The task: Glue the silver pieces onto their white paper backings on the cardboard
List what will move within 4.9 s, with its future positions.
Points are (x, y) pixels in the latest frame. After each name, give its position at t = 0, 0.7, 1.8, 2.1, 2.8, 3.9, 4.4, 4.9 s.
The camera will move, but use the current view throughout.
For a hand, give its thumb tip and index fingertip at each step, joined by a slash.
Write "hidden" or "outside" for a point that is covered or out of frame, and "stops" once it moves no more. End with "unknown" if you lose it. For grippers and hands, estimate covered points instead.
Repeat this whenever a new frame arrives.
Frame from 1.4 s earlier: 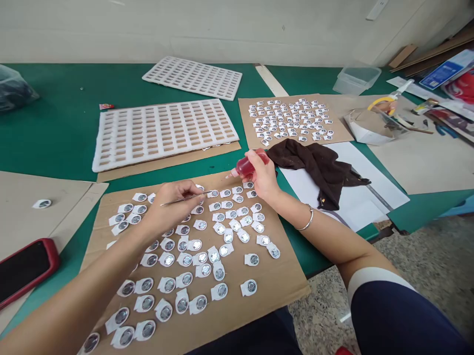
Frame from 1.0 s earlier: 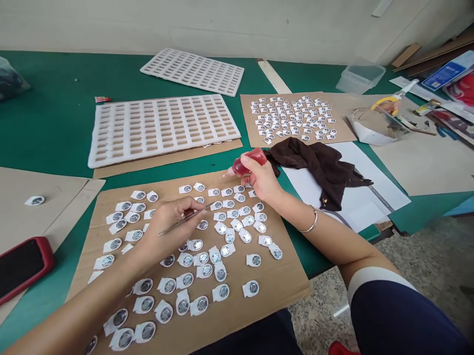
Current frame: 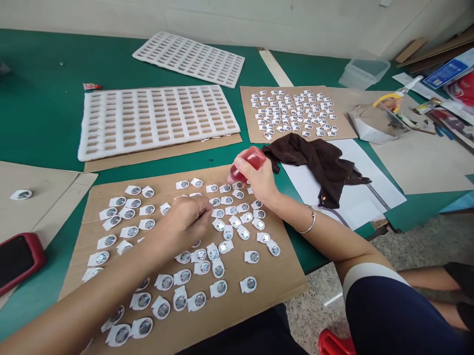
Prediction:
red glue squeeze bottle: (246, 165) (218, 179) (218, 181) (218, 181) (219, 177) (220, 179) (239, 180) (240, 193)
thin metal tweezers: (197, 216) (223, 257) (221, 261) (221, 262) (219, 261) hidden (193, 182) (191, 186)
left hand: (206, 214)/(208, 222) (216, 221)/(219, 231) stops
right hand: (234, 155)/(237, 162) (194, 188)/(212, 185) (195, 190)/(210, 185) (194, 189)/(210, 185) (197, 185)/(212, 182) (198, 186)/(213, 182) (219, 187)/(228, 166) (222, 201)/(230, 191)

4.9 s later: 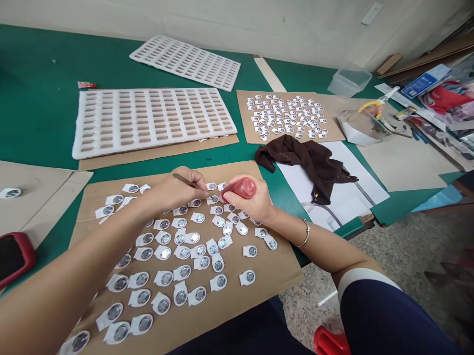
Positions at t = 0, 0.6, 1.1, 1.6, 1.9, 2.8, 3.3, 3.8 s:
thin metal tweezers: (190, 183) (188, 188) (189, 189) (189, 190) stops

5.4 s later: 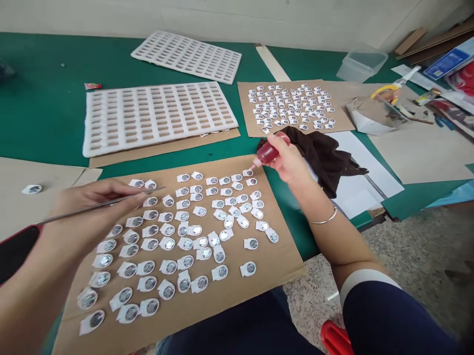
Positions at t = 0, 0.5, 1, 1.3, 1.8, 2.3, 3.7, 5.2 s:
red glue squeeze bottle: (270, 151) (274, 157) (281, 165) (280, 167) (280, 168) (277, 167) (273, 166) (280, 158)
thin metal tweezers: (102, 205) (50, 238) outside outside outside outside hidden (123, 184)
right hand: (268, 134)/(268, 144) (270, 143)/(275, 146) (280, 148)/(279, 156) (280, 152)/(281, 156) (278, 155)/(281, 157) (276, 152)/(276, 158) (271, 153)/(274, 160) (286, 142)/(282, 149)

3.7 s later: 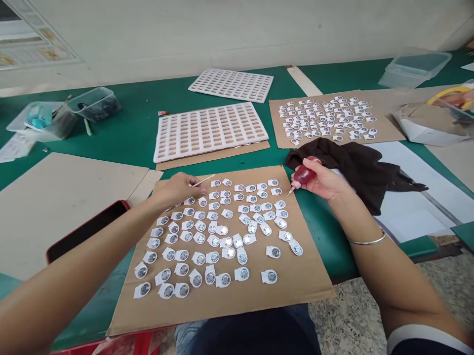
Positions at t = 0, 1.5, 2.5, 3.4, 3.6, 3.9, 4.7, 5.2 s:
red glue squeeze bottle: (304, 174) (312, 166) (311, 166) (318, 165) (318, 164) (315, 165) (322, 161) (322, 162)
thin metal tweezers: hidden (179, 181) (187, 182) (181, 199) (181, 198) (183, 199) (193, 201) (194, 200)
right hand: (302, 161)/(305, 167) (318, 150)/(314, 157) (317, 152)/(316, 156) (325, 148)/(325, 154) (325, 149)/(325, 154) (322, 150)/(324, 155) (332, 144)/(326, 153) (333, 143)/(328, 151)

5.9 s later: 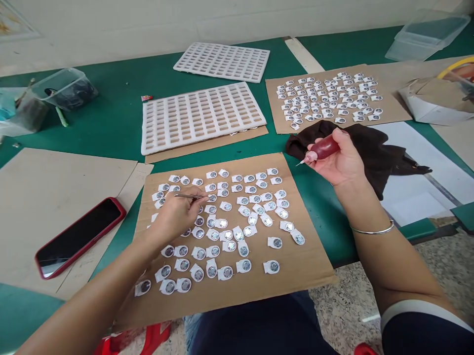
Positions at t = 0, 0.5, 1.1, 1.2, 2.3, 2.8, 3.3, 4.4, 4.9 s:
red glue squeeze bottle: (324, 148) (331, 144) (330, 146) (330, 145) (337, 143) (335, 145) (338, 141) hidden (340, 142)
thin metal tweezers: (190, 196) (181, 197) (186, 209) (186, 209) (184, 227) (188, 228) (186, 231) (207, 231) (204, 205)
left hand: (206, 196)/(208, 201) (202, 198)/(204, 200) (206, 209)/(206, 213) (207, 209)/(206, 212) (206, 226)/(206, 225) (207, 225)/(209, 227) (210, 229)/(210, 224) (224, 227)/(224, 231) (223, 207)/(222, 206)
right hand: (334, 128)/(332, 136) (343, 125)/(337, 136) (344, 125)/(338, 137) (344, 125)/(338, 136) (354, 122)/(346, 133) stops

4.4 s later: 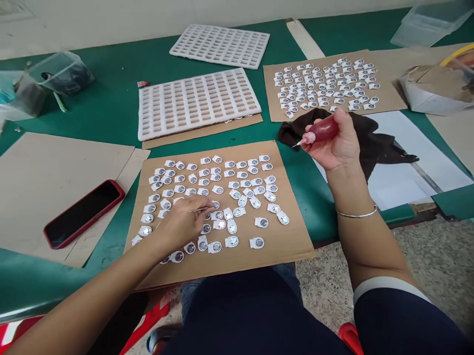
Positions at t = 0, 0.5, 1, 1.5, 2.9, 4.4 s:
red glue squeeze bottle: hidden (324, 129) (326, 129) (325, 131) (300, 143) (294, 144)
thin metal tweezers: (196, 210) (194, 188) (196, 187) (201, 189) (145, 230) (186, 192)
left hand: (212, 207)/(213, 211) (212, 189)/(212, 189) (214, 189)/(213, 188) (215, 189)/(215, 191) (180, 212)/(175, 205) (206, 190)/(209, 187)

